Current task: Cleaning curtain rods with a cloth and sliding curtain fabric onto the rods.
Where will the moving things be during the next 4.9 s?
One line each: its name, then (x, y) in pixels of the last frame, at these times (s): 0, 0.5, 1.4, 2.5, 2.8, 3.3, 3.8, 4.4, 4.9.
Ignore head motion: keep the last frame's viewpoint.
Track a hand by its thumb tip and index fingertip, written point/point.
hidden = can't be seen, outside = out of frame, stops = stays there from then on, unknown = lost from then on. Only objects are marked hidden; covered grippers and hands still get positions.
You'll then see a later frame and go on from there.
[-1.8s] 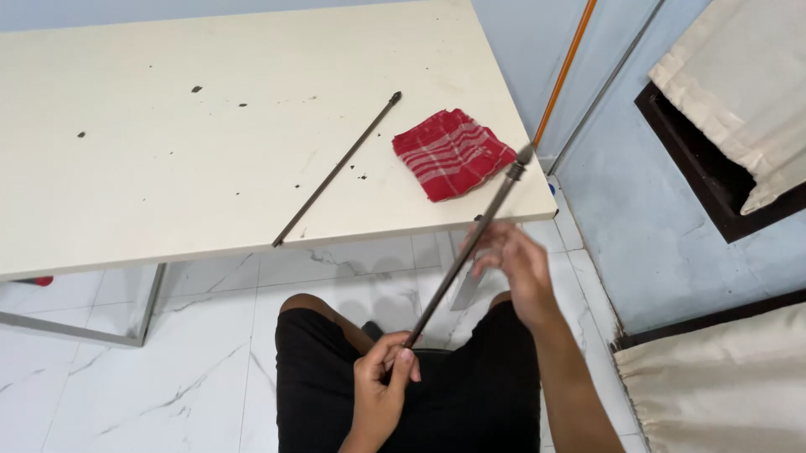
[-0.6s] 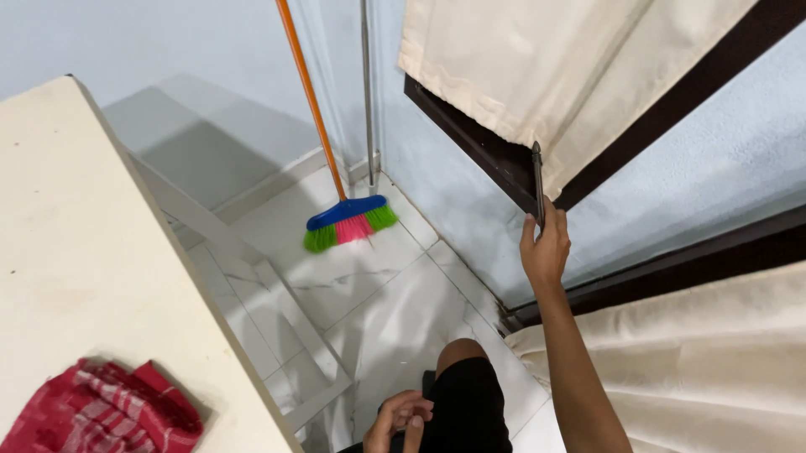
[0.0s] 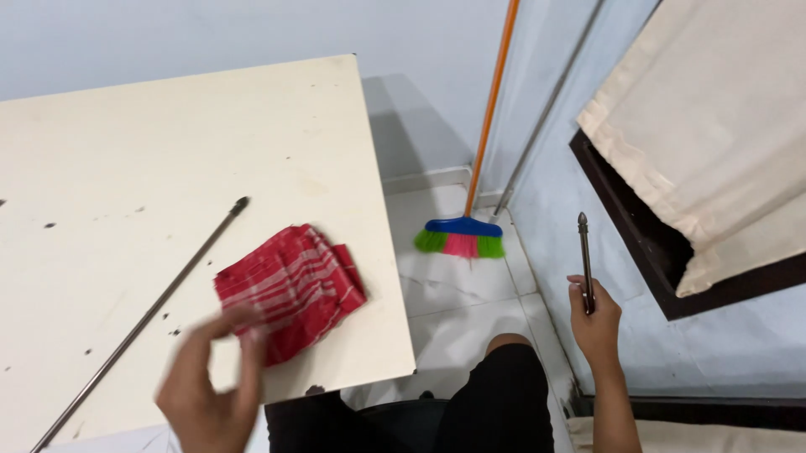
dark metal curtain rod with finial: (587, 267) (576, 275) (623, 339) (624, 291) (591, 362) (624, 412) outside outside outside
dark metal curtain rod with finial: (145, 320) (159, 309) (659, 373) (647, 313) (635, 396) outside outside outside outside
short cream window curtain: (712, 138) (712, 138) (712, 138) (744, 140) (732, 190) (723, 225) (716, 243) (722, 248) (745, 261)
left hand: (256, 327)/(239, 311) (178, 290)/(175, 286) (570, 402)/(571, 384) (529, 382)/(532, 374) (539, 360)/(544, 346) (541, 369)/(543, 362) (559, 365)/(558, 363) (554, 357)/(557, 365) (604, 419)/(597, 407)
right hand: (573, 285)/(570, 280) (561, 295)/(555, 286) (617, 329)/(584, 317) (608, 282)/(589, 274) (580, 370)/(557, 349) (632, 421)/(601, 388) outside/(617, 451) outside (605, 443)/(601, 435)

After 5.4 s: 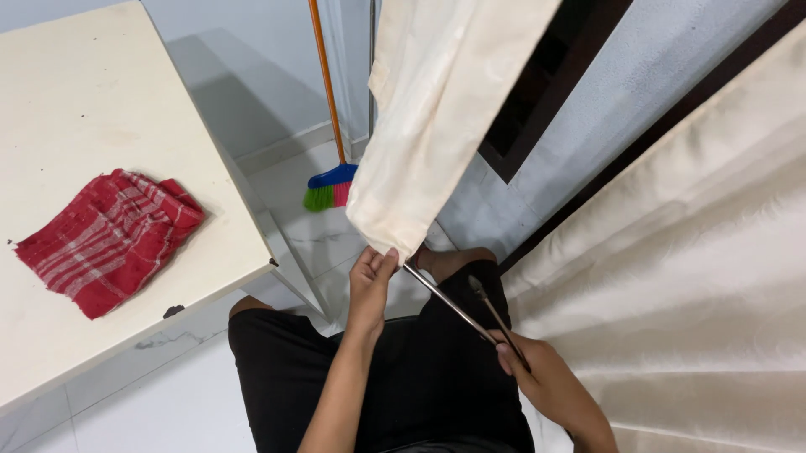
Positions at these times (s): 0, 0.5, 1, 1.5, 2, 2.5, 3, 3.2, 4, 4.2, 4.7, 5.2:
dark metal curtain rod with finial: (451, 303) (475, 314) (481, 312) (474, 321) (472, 321) (424, 269) (368, 260) (366, 257) (362, 254) (362, 253) (354, 241) (365, 243)
dark metal curtain rod with finial: (523, 361) (507, 346) (512, 343) (506, 347) (506, 346) (505, 332) (560, 332) (599, 350) (605, 360) (605, 360) (566, 348) (488, 311)
short cream window curtain: (441, 113) (490, 132) (487, 129) (462, 133) (474, 130) (508, 132) (434, 127) (422, 129) (431, 126) (424, 126) (405, 118) (430, 126)
left hand: (392, 251)/(396, 244) (419, 263)/(420, 254) (446, 267)/(451, 267) (392, 231)/(401, 228) (343, 220)/(363, 216) (423, 254)/(437, 253) (352, 229)/(373, 229) (345, 224)/(367, 222) (342, 218)/(364, 219) (342, 219)/(365, 220) (339, 217)/(359, 221) (352, 216)/(371, 223)
right hand: (499, 345)/(483, 331) (482, 320)/(473, 315) (487, 316)/(471, 316) (480, 320)/(465, 327) (480, 322)/(463, 330) (480, 308)/(465, 315) (552, 299)/(509, 317) (628, 332)/(555, 336) (673, 357)/(592, 359) (671, 358)/(591, 356) (594, 334)/(541, 326) (505, 346)/(495, 275)

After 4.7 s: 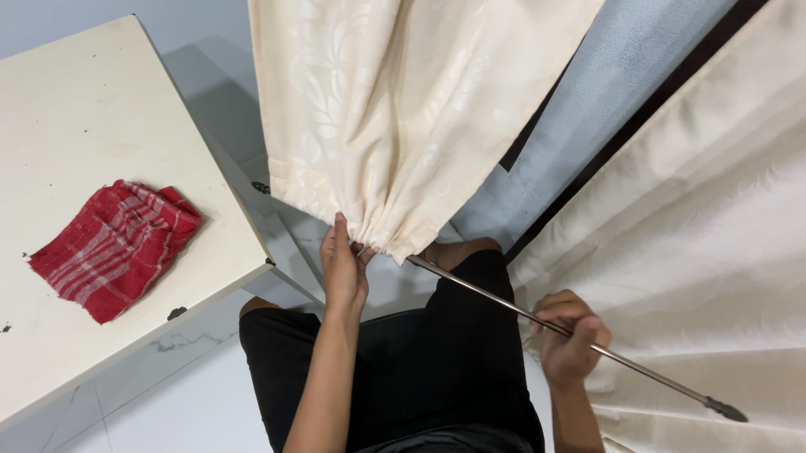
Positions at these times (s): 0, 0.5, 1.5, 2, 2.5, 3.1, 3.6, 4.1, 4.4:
dark metal curtain rod with finial: (355, 240) (366, 242) (391, 247) (391, 242) (374, 235) (396, 233) (397, 235) (401, 237) (403, 234)
dark metal curtain rod with finial: (573, 336) (492, 304) (473, 289) (514, 289) (524, 288) (528, 290) (533, 287) (546, 292) (547, 291)
short cream window curtain: (397, 113) (423, 120) (442, 123) (468, 130) (462, 129) (480, 128) (474, 128) (485, 135) (496, 136)
left hand: (338, 217)/(358, 220) (352, 216)/(371, 221) (378, 224)/(398, 228) (384, 228)/(403, 230) (355, 215)/(372, 218) (420, 238)/(409, 222) (427, 243)/(419, 222) (432, 245)/(425, 228) (423, 235)/(410, 220)
right hand: (601, 321)/(547, 315) (510, 338)/(497, 267) (501, 297)/(473, 249) (491, 274)/(486, 275) (511, 275)/(506, 274) (510, 273)/(505, 274) (507, 270)/(497, 293) (489, 262)/(473, 277) (491, 259)/(477, 276)

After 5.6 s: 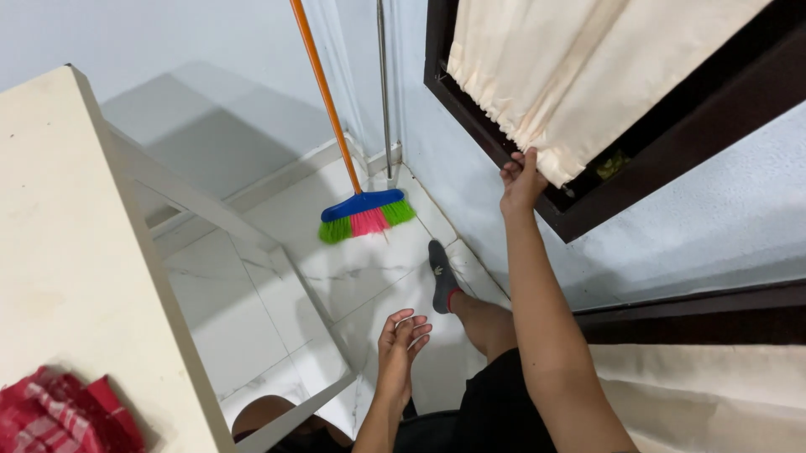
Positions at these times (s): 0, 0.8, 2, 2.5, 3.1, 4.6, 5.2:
short cream window curtain: (573, 69) (618, 88) (483, 34) stops
left hand: (408, 320)/(413, 312) (410, 321)/(416, 316) outside/(492, 447) outside outside outside outside
right hand: (533, 148)/(528, 150) (558, 153)/(544, 156) outside outside outside outside unknown

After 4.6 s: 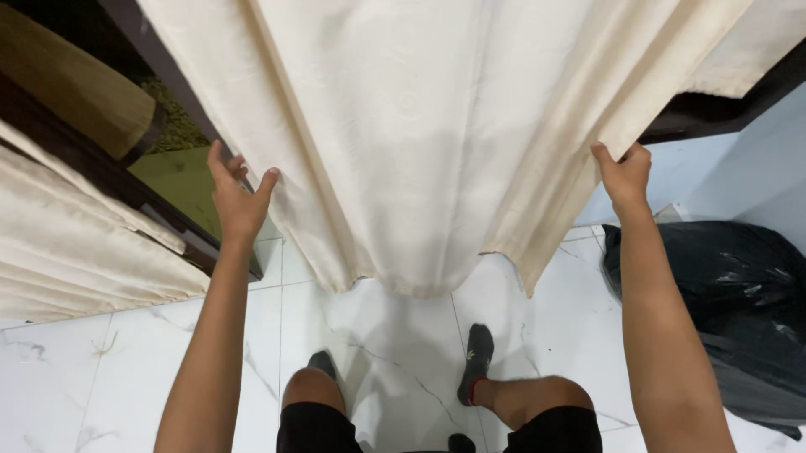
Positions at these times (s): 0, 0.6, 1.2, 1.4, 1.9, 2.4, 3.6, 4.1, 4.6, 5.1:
long cream door curtain: (422, 132) (442, 171) (425, 171) (408, 169) (327, 259) stops
left hand: (281, 174)/(217, 142) (173, 241)/(172, 235) (190, 256)/(181, 253) (207, 273)/(163, 264) (200, 406)/(158, 387) outside outside unknown
right hand: (598, 145)/(608, 140) (794, 245)/(786, 240) (747, 262)/(742, 254) (693, 253)/(693, 249) unknown

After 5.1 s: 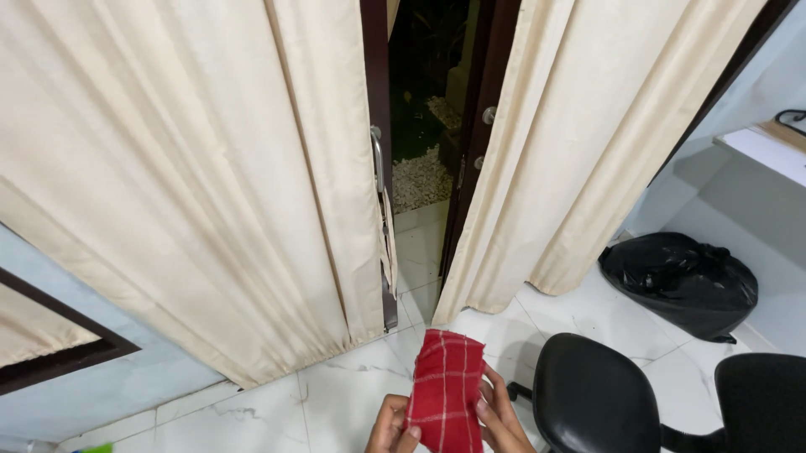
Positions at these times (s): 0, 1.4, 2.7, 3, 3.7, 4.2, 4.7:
red checked cloth: (446, 390) (507, 284) (713, 231) (716, 223) (679, 216) (692, 228) (710, 270)
long cream door curtain: (592, 138) (592, 138) (585, 100) (579, 129) (552, 136) (542, 148) (529, 171)
right hand: (477, 392)/(477, 367) (518, 295)/(514, 283) (723, 209)/(742, 196) (712, 197)/(757, 185) (648, 194)/(655, 198) (689, 199)/(692, 198) (698, 238)/(701, 238)

